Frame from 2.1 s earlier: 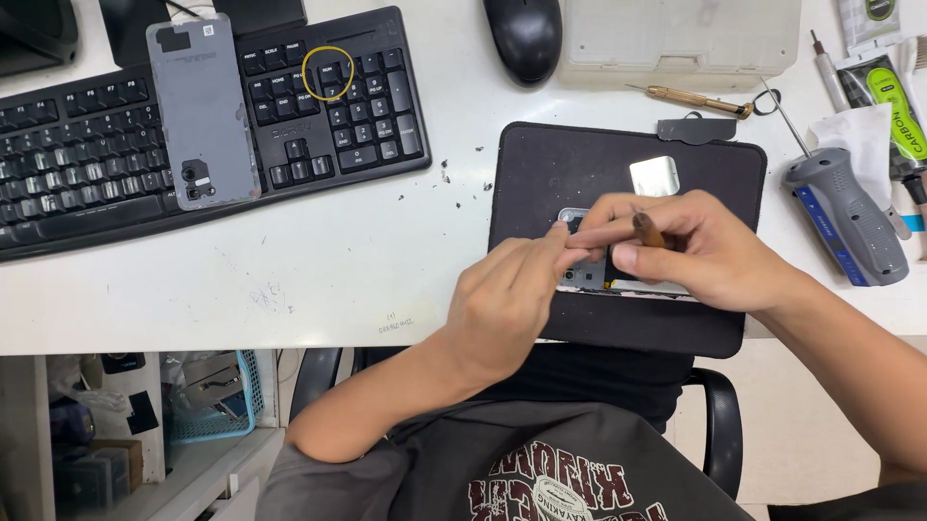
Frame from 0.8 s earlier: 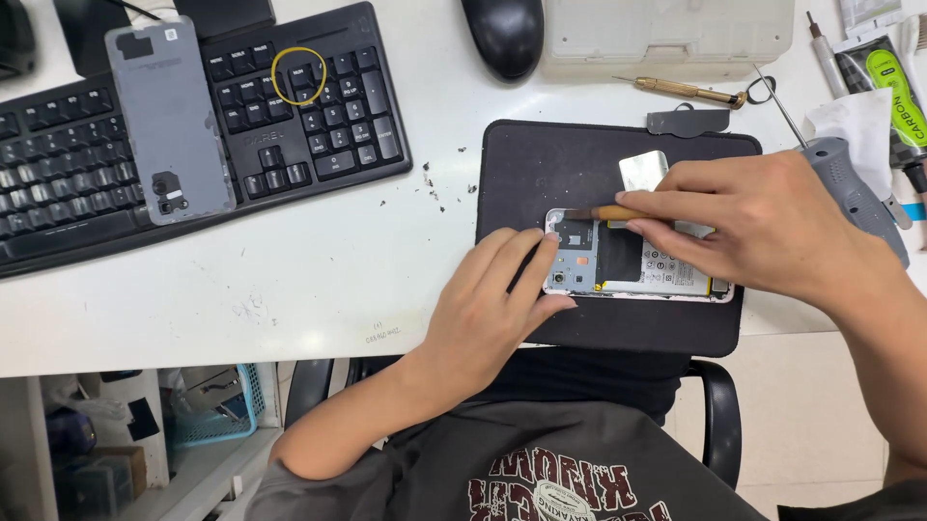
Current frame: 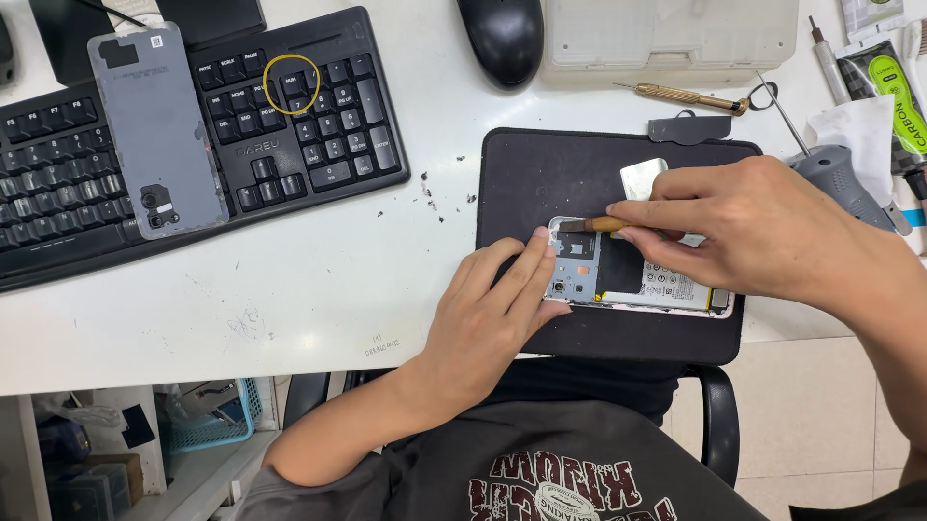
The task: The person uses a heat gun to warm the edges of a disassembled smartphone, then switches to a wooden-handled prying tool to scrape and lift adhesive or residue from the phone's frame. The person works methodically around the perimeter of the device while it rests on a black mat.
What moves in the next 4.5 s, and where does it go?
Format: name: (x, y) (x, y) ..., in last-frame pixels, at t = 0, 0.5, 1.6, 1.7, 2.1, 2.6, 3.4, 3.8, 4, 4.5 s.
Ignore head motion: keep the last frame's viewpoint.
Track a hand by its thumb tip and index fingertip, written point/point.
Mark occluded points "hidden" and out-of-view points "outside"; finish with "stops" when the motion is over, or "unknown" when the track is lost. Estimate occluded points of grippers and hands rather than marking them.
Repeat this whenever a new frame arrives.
wooden-handled prying tool: (616, 224) (599, 220) (598, 220) (598, 221) (600, 222) (596, 223) (604, 218) (600, 220) (601, 234) (589, 235)
opened smartphone: (639, 268) (643, 264) (636, 268) (638, 271) (636, 274) (639, 275) (644, 294) (644, 285) stops
right hand: (630, 245)/(614, 213) (623, 241)/(596, 212) (616, 238)/(599, 210) (619, 243)/(597, 213) (623, 243)/(599, 213) (614, 244)/(594, 214) (628, 239)/(605, 207) (582, 242)/(574, 213) (578, 240)/(571, 225) (564, 240)/(556, 225)

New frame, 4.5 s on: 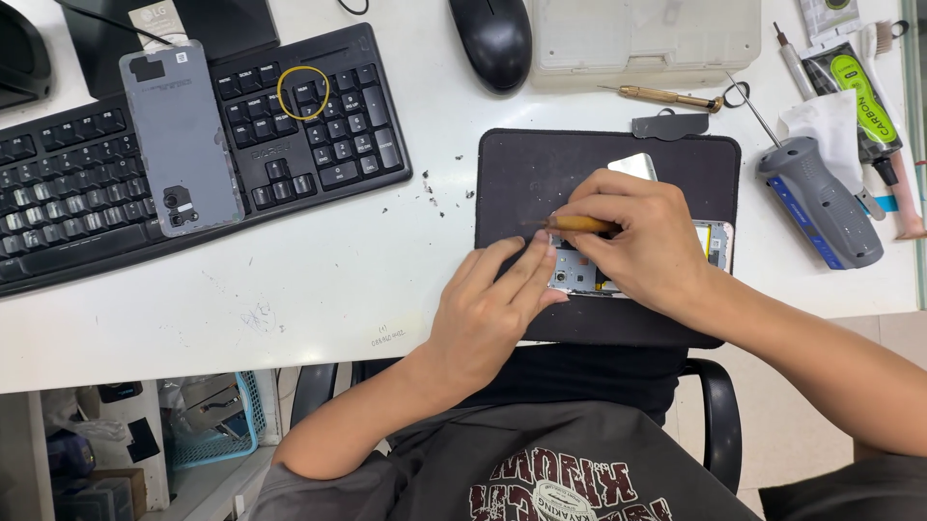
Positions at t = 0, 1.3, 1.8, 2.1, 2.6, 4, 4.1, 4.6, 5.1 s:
wooden-handled prying tool: (588, 224) (580, 207) (586, 210) (575, 217) (582, 214) (606, 176) (609, 164) (600, 173) (588, 181)
left hand: (560, 297)/(551, 249) (558, 250)/(545, 223) (552, 235)/(549, 223) (542, 226)/(540, 224) (543, 218)/(540, 208) (533, 213)/(526, 209) (523, 215)/(514, 211) (558, 248)/(532, 243) (539, 226)/(523, 225)
right hand: (564, 229)/(556, 216) (560, 227)/(566, 218) (571, 222)/(570, 203) (571, 225)/(566, 203) (551, 238)/(556, 225) (582, 196)/(575, 191) (591, 186)/(581, 187) (580, 191)/(576, 194) (569, 198)/(575, 203)

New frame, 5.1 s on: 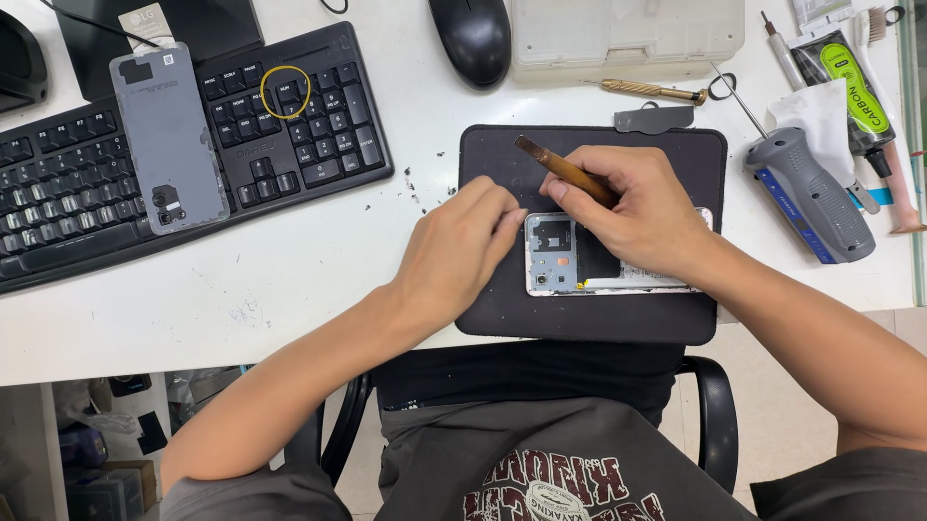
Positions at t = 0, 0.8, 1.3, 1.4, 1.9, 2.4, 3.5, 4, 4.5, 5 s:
wooden-handled prying tool: (571, 174) (606, 166) (703, 175) (740, 148) (647, 176) (632, 204) (613, 191) (624, 191) (608, 192) (605, 194)
left hand: (521, 220)/(506, 219) (419, 197)/(449, 159) (475, 233)/(482, 185) (524, 292)/(510, 195) (548, 300)/(533, 195) (545, 299)/(522, 204) stops
right hand: (550, 191)/(558, 197) (581, 182)/(580, 159) (730, 171)/(654, 144) (718, 212)/(649, 178) (613, 199)/(621, 168) (600, 205)/(728, 133) (583, 203)/(657, 129) (593, 198)/(679, 132) (578, 206)/(644, 128) (575, 208)/(643, 128)

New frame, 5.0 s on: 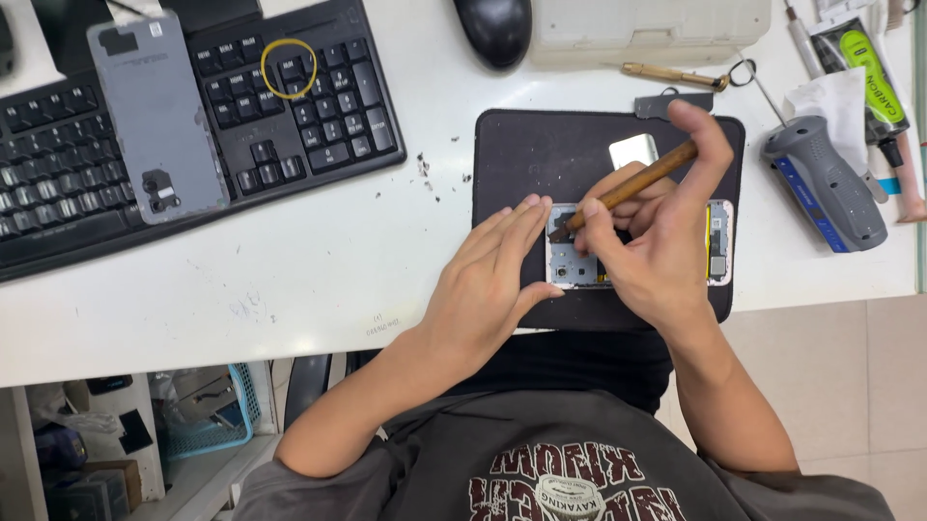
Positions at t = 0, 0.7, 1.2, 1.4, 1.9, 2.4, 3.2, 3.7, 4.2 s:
wooden-handled prying tool: (627, 190) (628, 196) (635, 192) (628, 193) (643, 195) (622, 201) (633, 199) (623, 210) (625, 202)
right hand: (594, 203)/(673, 122) (598, 212)/(678, 127) (601, 204)/(686, 124) (596, 210)/(669, 122) (607, 206)/(698, 128) (589, 216)/(660, 126) (599, 212)/(680, 133) (591, 224)/(659, 146) (590, 216)/(659, 144)

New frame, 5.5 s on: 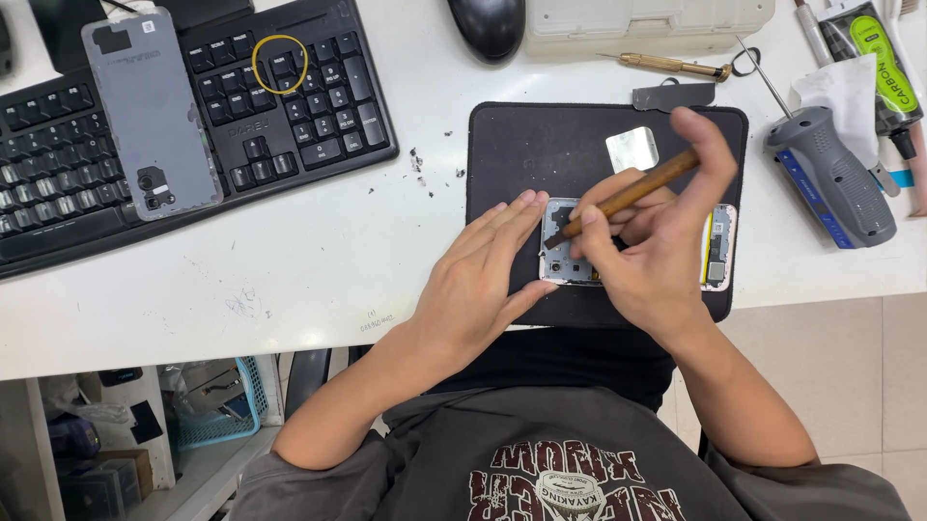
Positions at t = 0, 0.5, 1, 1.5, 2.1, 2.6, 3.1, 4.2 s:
wooden-handled prying tool: (626, 197) (611, 206) (608, 205) (642, 201) (636, 201) (658, 205) (574, 247) (570, 230)
left hand: (555, 288)/(540, 204) (554, 289)/(539, 203) (555, 287)/(539, 203) (545, 280)/(543, 258) (545, 264)/(534, 258) (543, 260)/(533, 254) (546, 254)/(535, 247) (542, 282)/(541, 233)
right hand: (589, 210)/(672, 131) (582, 223)/(641, 133) (575, 221)/(632, 132) (611, 208)/(693, 132) (604, 207)/(688, 133) (615, 225)/(683, 122) (544, 285)/(561, 254) (541, 260)/(552, 259)

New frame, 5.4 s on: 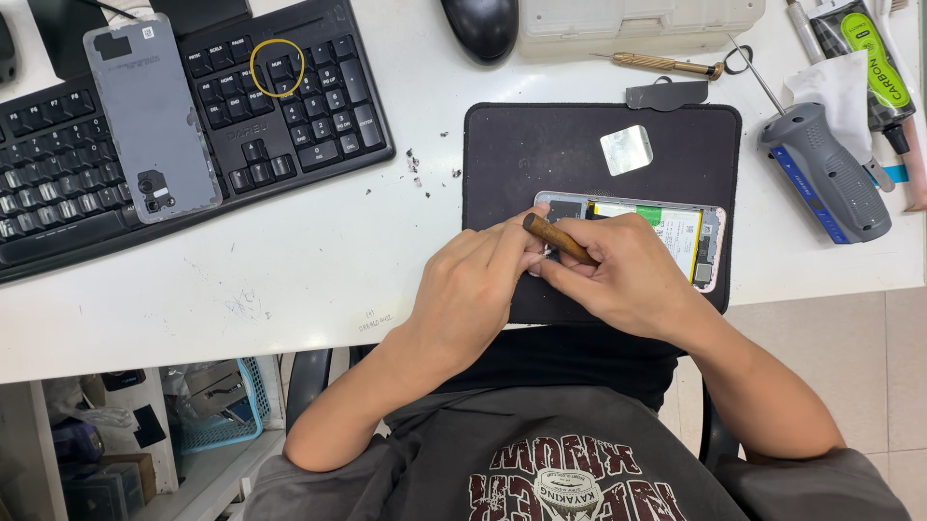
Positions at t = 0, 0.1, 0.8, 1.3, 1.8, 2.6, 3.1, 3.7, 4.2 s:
wooden-handled prying tool: (559, 239) (565, 238) (602, 225) (647, 246) (723, 238) (689, 258) (621, 201) (588, 207) (602, 197)
left hand: (534, 251)/(541, 207) (536, 253)/(529, 238) (550, 285)/(541, 218) (550, 292)/(555, 261) (444, 201)/(435, 165) (548, 287)/(549, 210) (550, 284)/(543, 197) stops
right hand: (534, 269)/(543, 254) (536, 268)/(551, 257) (554, 257)/(564, 249) (652, 273)/(587, 271) (754, 201)/(657, 215) (639, 259)/(781, 195) (585, 226)/(685, 125) (560, 237)/(610, 136) (573, 226)/(638, 124)

